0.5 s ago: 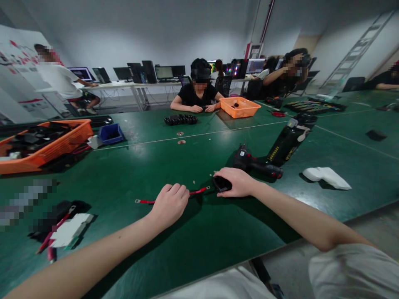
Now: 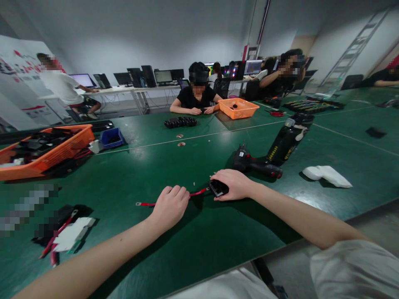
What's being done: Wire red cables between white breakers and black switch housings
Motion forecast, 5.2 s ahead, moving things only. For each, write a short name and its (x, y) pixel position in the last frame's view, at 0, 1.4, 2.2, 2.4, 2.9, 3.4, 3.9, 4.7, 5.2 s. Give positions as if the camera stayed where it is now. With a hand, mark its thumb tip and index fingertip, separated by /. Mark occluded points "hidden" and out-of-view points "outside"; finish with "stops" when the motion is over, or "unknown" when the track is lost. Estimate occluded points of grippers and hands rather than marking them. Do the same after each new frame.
right hand: (215, 200)/(211, 181) (236, 178)/(233, 176) (229, 176)/(226, 174) (227, 175)/(227, 175) (225, 173)/(224, 172) (226, 174)/(223, 172) (226, 173)/(221, 172) (211, 181)/(206, 179) (211, 184)/(207, 183)

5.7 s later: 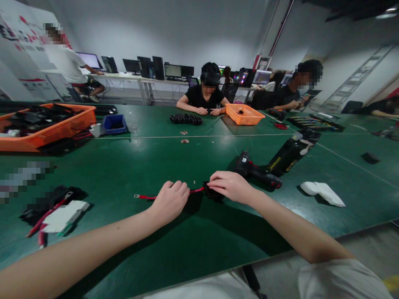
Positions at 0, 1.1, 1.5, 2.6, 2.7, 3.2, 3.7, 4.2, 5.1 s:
black and red cordless screwdriver: (252, 170) (252, 170) (252, 170) (252, 170) (252, 170) (251, 168) (258, 169) (281, 189) (266, 188)
right hand: (211, 187)/(208, 188) (214, 199)/(210, 190) (214, 199)/(210, 190) (217, 201)/(210, 180) (226, 189)/(220, 172) (248, 174)/(254, 169) (249, 165)/(250, 170) (276, 183)/(259, 196) (259, 185)/(251, 195)

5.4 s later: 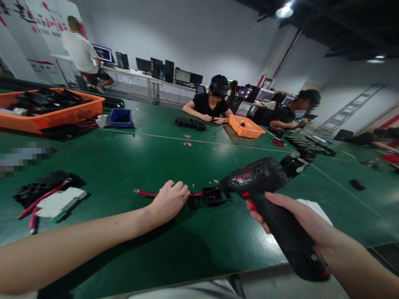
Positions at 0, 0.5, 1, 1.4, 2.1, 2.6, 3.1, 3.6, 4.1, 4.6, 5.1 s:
black and red cordless screwdriver: (266, 196) (265, 195) (264, 194) (263, 194) (263, 194) (263, 195) (263, 194) (265, 194) (267, 195) (269, 195) (241, 171)
right hand: (258, 193)/(250, 205) (256, 191)/(249, 204) (256, 190)/(249, 205) (255, 190)/(250, 204) (255, 191)/(249, 205) (256, 191)/(249, 205) (256, 190)/(248, 204) (258, 191)/(248, 201) (259, 192)/(252, 205) (265, 193)/(252, 203) (233, 171)/(238, 175)

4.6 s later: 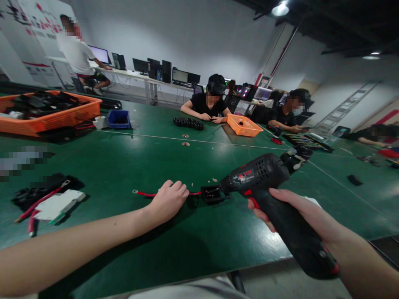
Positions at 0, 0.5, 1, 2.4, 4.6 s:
black and red cordless screwdriver: (269, 192) (240, 170) (237, 171) (242, 174) (242, 174)
left hand: (182, 196)/(184, 194) (184, 196)/(185, 193) (185, 196)/(186, 193) (186, 190)/(191, 185) (193, 241)/(210, 222)
right hand: (264, 190)/(252, 200) (232, 170)/(237, 174) (232, 175)/(240, 175) (216, 198)/(212, 181) (173, 252)/(169, 244)

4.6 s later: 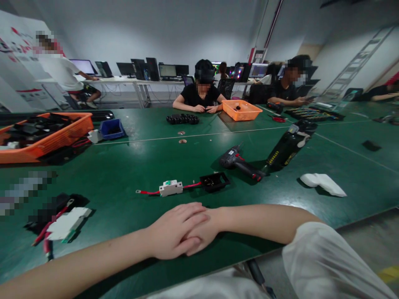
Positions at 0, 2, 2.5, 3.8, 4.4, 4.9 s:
left hand: (197, 239)/(211, 219) (166, 277)/(163, 266) (174, 239)/(166, 246) (174, 236)/(166, 243) stops
right hand: (181, 251)/(176, 244) (181, 249)/(193, 242) (179, 251)/(193, 242) (180, 250)/(194, 242) (180, 250)/(194, 242) (183, 293)/(203, 276)

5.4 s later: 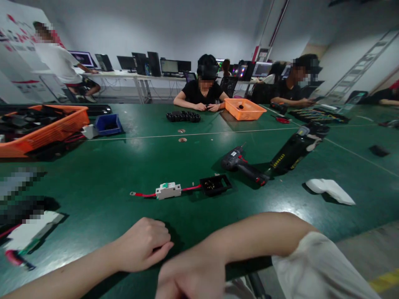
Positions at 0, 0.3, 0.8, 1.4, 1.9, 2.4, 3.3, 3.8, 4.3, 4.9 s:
left hand: (172, 246)/(161, 253) (171, 247)/(160, 252) (169, 246)/(161, 251) (169, 249)/(159, 252) (170, 247)/(161, 253) (172, 242)/(163, 251) (184, 230)/(188, 225) (195, 193)/(207, 182) (193, 191)/(206, 182) (195, 190)/(208, 186)
right hand: outside outside outside/(179, 296) outside outside (179, 261)/(194, 248) (178, 257)/(192, 247) stops

